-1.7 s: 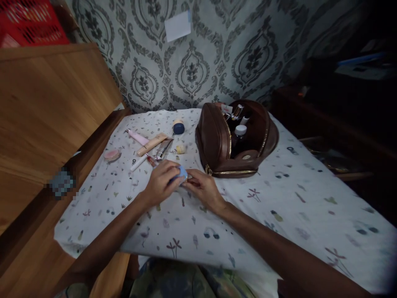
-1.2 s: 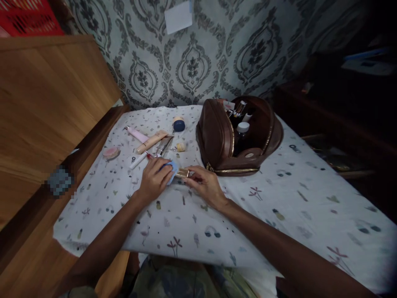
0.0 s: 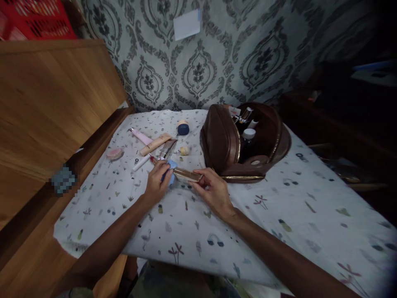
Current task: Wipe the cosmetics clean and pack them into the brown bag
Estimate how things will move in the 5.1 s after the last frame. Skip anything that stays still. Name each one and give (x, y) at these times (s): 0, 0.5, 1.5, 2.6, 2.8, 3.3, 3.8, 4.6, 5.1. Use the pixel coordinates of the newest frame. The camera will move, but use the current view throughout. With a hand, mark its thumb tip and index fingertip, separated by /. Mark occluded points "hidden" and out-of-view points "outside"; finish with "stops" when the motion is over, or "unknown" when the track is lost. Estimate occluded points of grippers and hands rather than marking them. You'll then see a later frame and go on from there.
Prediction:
blue wiping cloth: (171, 171) (186, 174) (181, 173) (173, 165) (173, 168) (188, 177) (180, 169) (176, 187) (163, 181)
gold glittery square compact: (187, 175) (195, 177) (190, 179) (186, 178) (184, 179) (194, 182) (187, 180) (184, 178) (180, 180)
left hand: (170, 170)/(173, 171) (183, 180)/(189, 178) (177, 179)/(183, 177) (170, 171)/(175, 169) (172, 173)/(176, 171) (186, 184)/(190, 182) (179, 178)/(185, 175) (174, 191)/(177, 192) (164, 178)/(163, 182)
right hand: (192, 180)/(191, 173) (193, 182)/(192, 179) (189, 184)/(185, 172) (190, 181)/(192, 172) (189, 185)/(189, 183) (190, 185)/(191, 184) (189, 178)/(190, 181) (190, 178)/(192, 176) (189, 184)/(185, 176)

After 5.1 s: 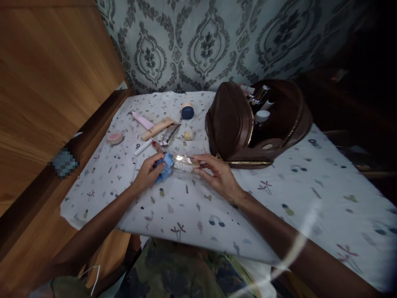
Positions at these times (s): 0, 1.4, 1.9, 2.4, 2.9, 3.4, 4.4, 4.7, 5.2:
blue wiping cloth: (166, 166) (179, 169) (196, 188) (171, 170) (177, 161) (209, 164) (255, 175) (253, 174) (250, 176)
gold glittery square compact: (184, 164) (193, 179) (195, 176) (193, 176) (196, 155) (212, 139) (278, 124) (275, 129) (284, 131)
brown leather cosmetics bag: (257, 125) (257, 125) (257, 125) (257, 125) (257, 125) (257, 125) (251, 124) stops
left hand: (167, 162)/(166, 166) (178, 174)/(180, 171) (191, 193)/(197, 197) (177, 173)/(174, 170) (183, 166)/(183, 160) (204, 164)/(213, 160) (244, 179)/(268, 154) (243, 178)/(268, 154) (240, 179)/(266, 155)
right hand: (194, 168)/(189, 160) (199, 164)/(192, 164) (196, 166)/(192, 166) (196, 166)/(195, 161) (203, 160)/(205, 148) (220, 138)/(216, 130) (283, 120)/(288, 119) (274, 125)/(286, 118) (279, 128)/(284, 130)

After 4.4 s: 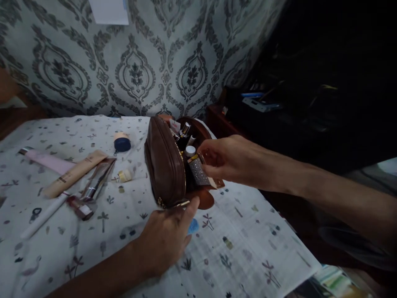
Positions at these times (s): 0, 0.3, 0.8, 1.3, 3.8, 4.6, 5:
blue wiping cloth: (193, 226) (192, 225) (190, 226) (190, 224) hidden (151, 146) (151, 147)
gold glittery square compact: (199, 171) (199, 173) (205, 176) (206, 179) hidden hidden hidden
right hand: (202, 167)/(205, 167) (197, 167)/(204, 163) (201, 170)/(205, 178) (199, 170)/(197, 172) (200, 171)/(201, 175) stops

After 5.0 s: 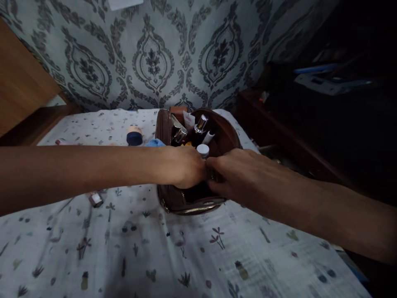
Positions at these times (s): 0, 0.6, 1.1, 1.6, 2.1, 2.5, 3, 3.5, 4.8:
blue wiping cloth: (154, 143) (152, 142) (161, 144) (164, 150) (165, 145) (167, 145) (168, 144) (168, 146) (110, 240)
left hand: (186, 177)/(188, 184) (185, 177)/(188, 184) (200, 189)/(201, 189) (200, 187)/(201, 190) (212, 182)/(218, 179) (214, 184)/(211, 184) (217, 180)/(215, 181) (217, 176)/(214, 183) (152, 253)/(161, 261)
right hand: (213, 177)/(214, 182) (208, 177)/(207, 165) (230, 191)/(226, 188) (230, 190)/(224, 190) (243, 195)/(229, 198) (244, 195)/(238, 210) (253, 198)/(235, 207) (240, 198)/(235, 214) unknown

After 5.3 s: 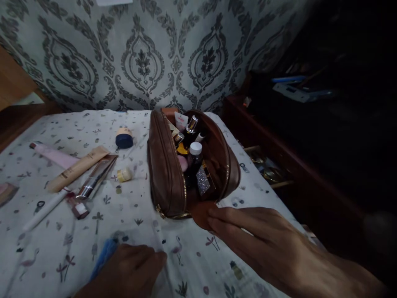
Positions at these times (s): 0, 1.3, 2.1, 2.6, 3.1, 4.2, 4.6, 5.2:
blue wiping cloth: (105, 256) (108, 258) (93, 208) (112, 170) (116, 167) (93, 251) (76, 294) (102, 238)
peach jar with navy lid: (124, 138) (124, 138) (124, 138) (125, 137) (131, 135) (123, 212) (125, 223) (131, 217)
left hand: (152, 261)/(163, 264) (159, 296)/(157, 266) (100, 167)/(108, 160) (130, 138)/(115, 140) (134, 144)/(128, 129) (114, 246)/(118, 215) (112, 239)/(114, 244) (111, 192)/(122, 199)
right hand: (230, 227)/(204, 227) (162, 271)/(142, 271) (122, 243)/(115, 237) (125, 243)/(114, 244) (123, 242)/(114, 240) (132, 235)/(127, 201) (111, 254)/(117, 211) (124, 242)/(121, 207)

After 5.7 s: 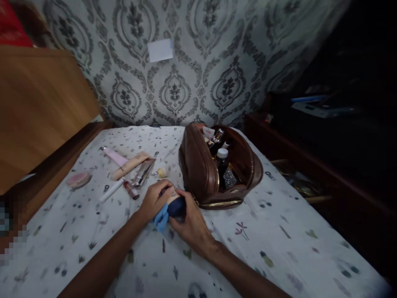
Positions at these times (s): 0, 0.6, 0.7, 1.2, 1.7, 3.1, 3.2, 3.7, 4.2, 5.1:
blue wiping cloth: (162, 218) (156, 220) (155, 219) (166, 208) (157, 195) (153, 203) (154, 202) (151, 202) (153, 204) (150, 208)
peach jar with navy lid: (176, 204) (172, 208) (170, 209) (177, 213) (162, 217) (166, 209) (166, 209) (166, 209) (172, 212) (166, 214)
left hand: (172, 187)/(173, 193) (161, 197)/(163, 194) (165, 224)/(162, 198) (169, 207)/(171, 201) (160, 194)/(160, 201) (163, 210)/(163, 203) (164, 212)/(162, 204) (160, 214)/(160, 205) (166, 222)/(164, 205) (162, 221)/(160, 205)
right hand: (172, 216)/(173, 191) (169, 210)/(172, 196) (168, 210)/(171, 195) (163, 220)/(168, 199) (164, 228)/(161, 205) (167, 218)/(174, 194) (170, 214)/(172, 197) (169, 220)/(173, 198) (173, 225)/(176, 197) (173, 209)/(173, 200)

